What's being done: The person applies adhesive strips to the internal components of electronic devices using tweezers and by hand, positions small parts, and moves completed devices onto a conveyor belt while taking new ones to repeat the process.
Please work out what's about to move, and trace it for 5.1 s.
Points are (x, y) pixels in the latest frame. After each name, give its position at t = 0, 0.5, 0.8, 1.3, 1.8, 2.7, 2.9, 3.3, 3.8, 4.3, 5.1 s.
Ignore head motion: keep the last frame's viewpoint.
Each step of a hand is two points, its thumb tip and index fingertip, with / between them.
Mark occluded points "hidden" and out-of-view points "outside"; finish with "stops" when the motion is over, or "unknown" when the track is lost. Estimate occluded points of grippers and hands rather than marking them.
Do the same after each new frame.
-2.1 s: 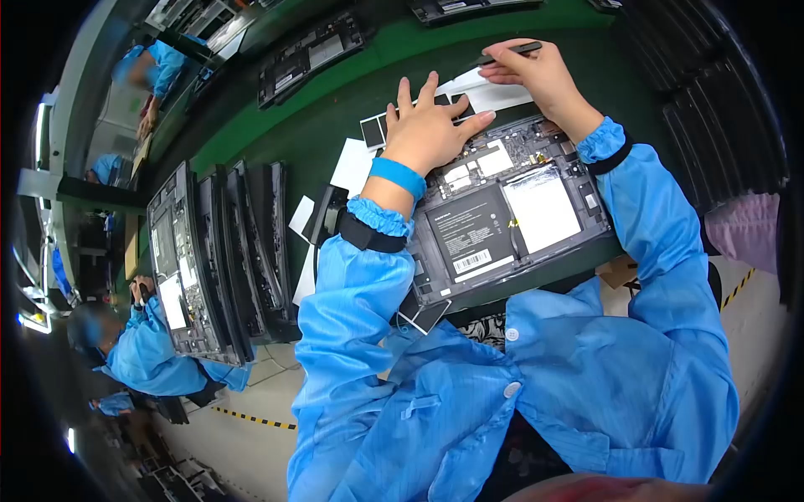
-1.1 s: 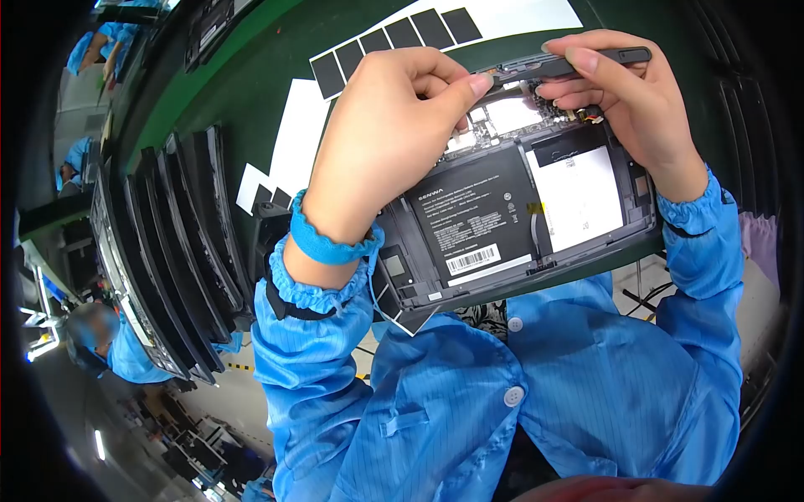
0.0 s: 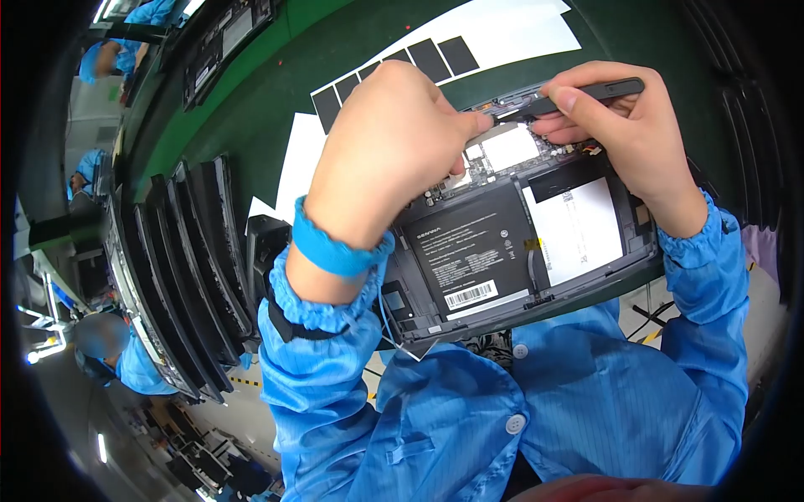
black tweezers: (575, 99) (588, 80) (582, 73) (270, 202) (289, 192) (479, 146) (491, 123) (489, 121) (485, 114) (277, 151) (273, 162)
white sheet of black adhesive strips: (409, 345) (409, 345) (409, 345) (346, 304) (349, 301) (326, 270) (326, 270) (326, 270) (326, 270) (334, 270) (343, 263)
left hand: (482, 124)/(446, 144) (497, 123)/(444, 146) (320, 274)/(301, 263) (334, 261)/(276, 237) (341, 260)/(274, 229) (402, 266)/(404, 246) (401, 264)/(405, 247) (421, 268)/(407, 218) (447, 272)/(421, 203) (284, 227)/(257, 214) (322, 226)/(265, 196)
right hand: (559, 93)/(542, 88) (577, 68)/(554, 60) (584, 58)/(555, 60) (257, 227)/(276, 203) (274, 213)/(284, 191) (450, 152)/(440, 140) (465, 128)/(454, 117) (467, 122)/(452, 111) (444, 114)/(435, 105) (258, 166)/(279, 153) (263, 176)/(270, 159)

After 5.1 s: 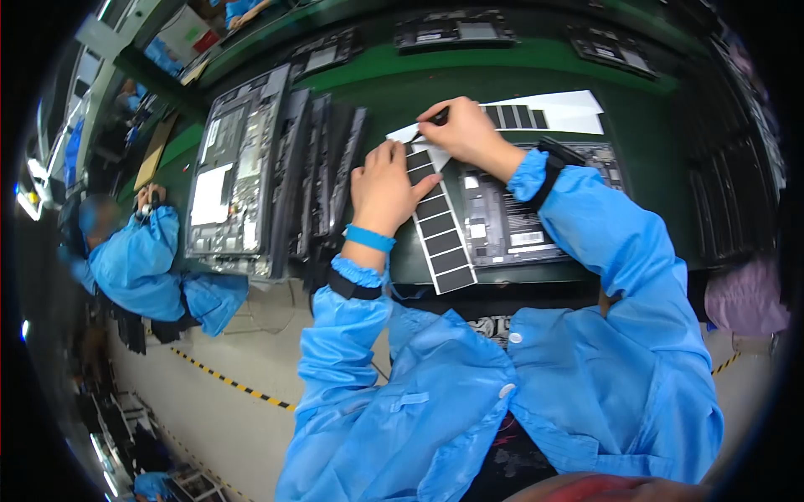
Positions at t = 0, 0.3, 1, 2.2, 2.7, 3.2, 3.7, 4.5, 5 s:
black tweezers: (431, 123) (451, 108) (628, 147) hidden hidden hidden hidden hidden hidden
open laptop chassis with battery: (534, 207) (534, 207) (534, 207) (534, 207) (574, 172) (573, 93) (542, 64) (393, 47) (393, 47)
open laptop chassis with battery: (455, 30) (455, 30) (455, 30) (455, 30) (455, 30) (407, 30) (385, 11) (531, 42) (591, 184)
white sheet of black adhesive strips: (435, 211) (435, 212) (437, 185) (437, 185) (437, 185) (437, 185) (437, 185) (437, 185) (449, 190)
left hand: (435, 178)/(399, 145) (438, 178)/(402, 144) (597, 223)/(606, 187) (590, 215)/(605, 176) (525, 201)/(512, 145) (407, 56)/(393, 38) (378, 9)/(376, 8) (551, 70)/(529, 62) (472, 227)/(466, 197)
right hand: (424, 126)/(425, 122) (435, 113)/(432, 114) (621, 140)/(610, 138) (645, 130)/(632, 121) (648, 192)/(663, 154) (643, 121)/(648, 106) (611, 81)/(619, 68) (608, 59)/(590, 59) (670, 180)/(661, 160)

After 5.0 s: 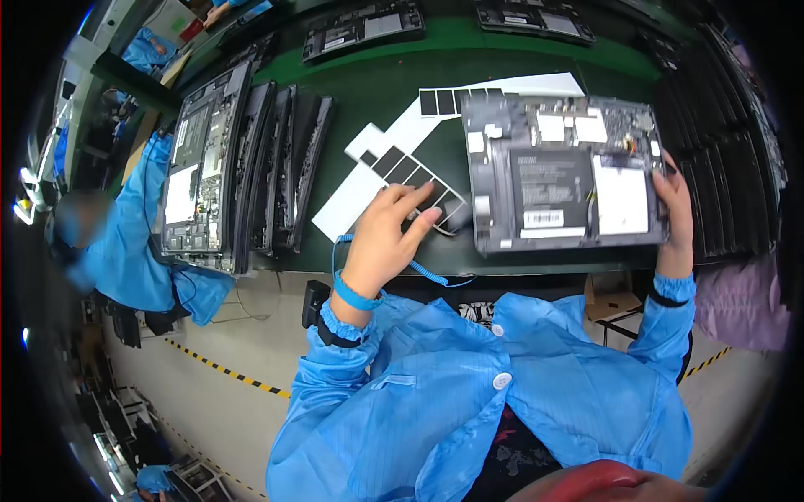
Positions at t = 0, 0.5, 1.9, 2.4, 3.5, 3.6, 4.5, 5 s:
black tweezers: hidden hidden (550, 82) (587, 120) (577, 128) stops
open laptop chassis with battery: (565, 172) (552, 192) (518, 195) stops
white sheet of black adhesive strips: (410, 179) (412, 184) (394, 149) stops
left hand: (431, 218)/(426, 187) (414, 220)/(404, 162) (529, 129)/(517, 104) (515, 108)/(499, 117) (523, 132)/(504, 134) stops
right hand: (654, 171)/(646, 149) (637, 178)/(630, 155) (546, 76)/(542, 76) (580, 113)/(571, 115) (567, 125)/(562, 124) stops

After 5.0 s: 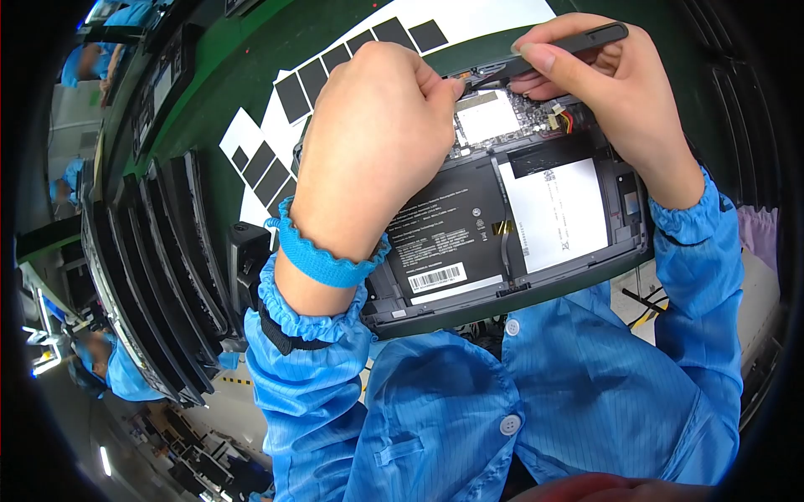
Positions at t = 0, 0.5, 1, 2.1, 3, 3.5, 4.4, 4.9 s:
black tweezers: (553, 53) (554, 46) (555, 54) (554, 53) outside (234, 110) stops
white sheet of black adhesive strips: (274, 188) (274, 188) (274, 188) (274, 188) (300, 225) (316, 209) (317, 212) (313, 215)
left hand: (450, 86)/(420, 99) (450, 85)/(421, 96) (458, 89)/(423, 102) (462, 91)/(420, 107) (249, 206)/(239, 198) (279, 181)/(229, 168) stops
right hand: (538, 54)/(523, 44) (529, 41)/(524, 48) (533, 51)/(528, 52) (535, 56)/(527, 49) outside (220, 122)/(239, 117) (218, 130)/(238, 119) (217, 122)/(226, 120)

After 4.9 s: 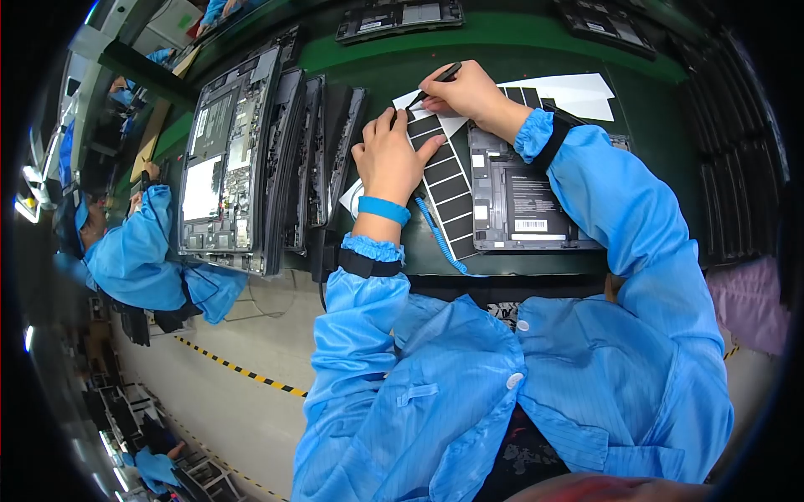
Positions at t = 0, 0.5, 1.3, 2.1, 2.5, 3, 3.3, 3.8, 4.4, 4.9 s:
black tweezers: (435, 84) (586, 120) (565, 131) (500, 71) (430, 85) (439, 72) (592, 87) (646, 148) (647, 146) (640, 150)
white sheet of black adhesive strips: (443, 176) (436, 161) (436, 161) (446, 174) (445, 176) (446, 176) (451, 154) stops
left hand: (438, 142)/(401, 115) (483, 169)/(482, 141) (547, 216)/(534, 168) (425, 126)/(413, 115) (439, 156)/(425, 128) (440, 154)/(427, 127) (496, 154)/(485, 138) (611, 221)/(620, 184) (612, 210)/(617, 186) (613, 218)/(616, 202)
right hand: (423, 83)/(422, 86) (573, 111)/(561, 111) (563, 126)/(552, 123) (487, 64)/(485, 72) (419, 87)/(421, 92) (421, 76)/(419, 78) (578, 80)/(568, 80) (637, 141)/(627, 136) stops

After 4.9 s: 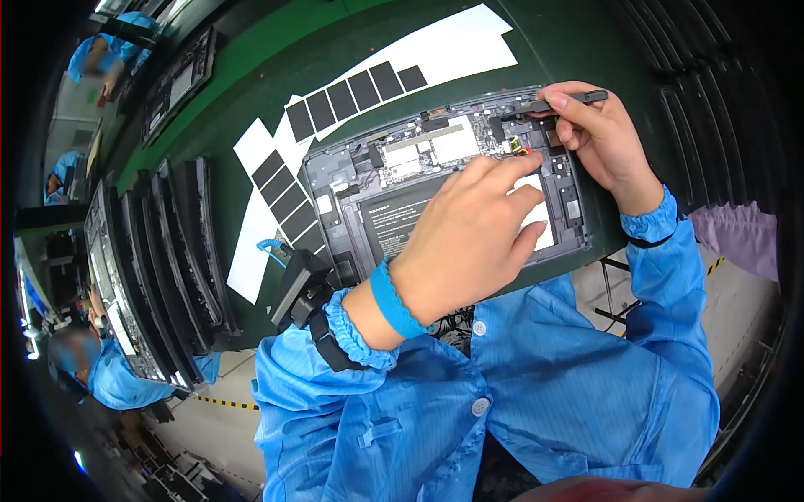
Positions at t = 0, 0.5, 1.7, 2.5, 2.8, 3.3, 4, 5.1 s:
black tweezers: (565, 100) (566, 101) hidden hidden hidden hidden hidden (459, 31)
open laptop chassis with battery: (446, 195) (446, 195) (464, 148) outside outside (191, 74) hidden hidden
open laptop chassis with battery: (178, 85) (178, 85) (178, 85) (160, 110) (156, 103) (105, 33) (313, 5) (450, 189)
left hand: (533, 228)/(535, 201) (534, 222)/(538, 202) (342, 305)/(321, 243) (197, 104)/(208, 93) (187, 64)/(187, 69) unknown
right hand: (554, 95)/(542, 92) (553, 94)/(540, 91) (624, 173)/(625, 116) outside outside (202, 10)/outside outside (443, 24)/(446, 36)

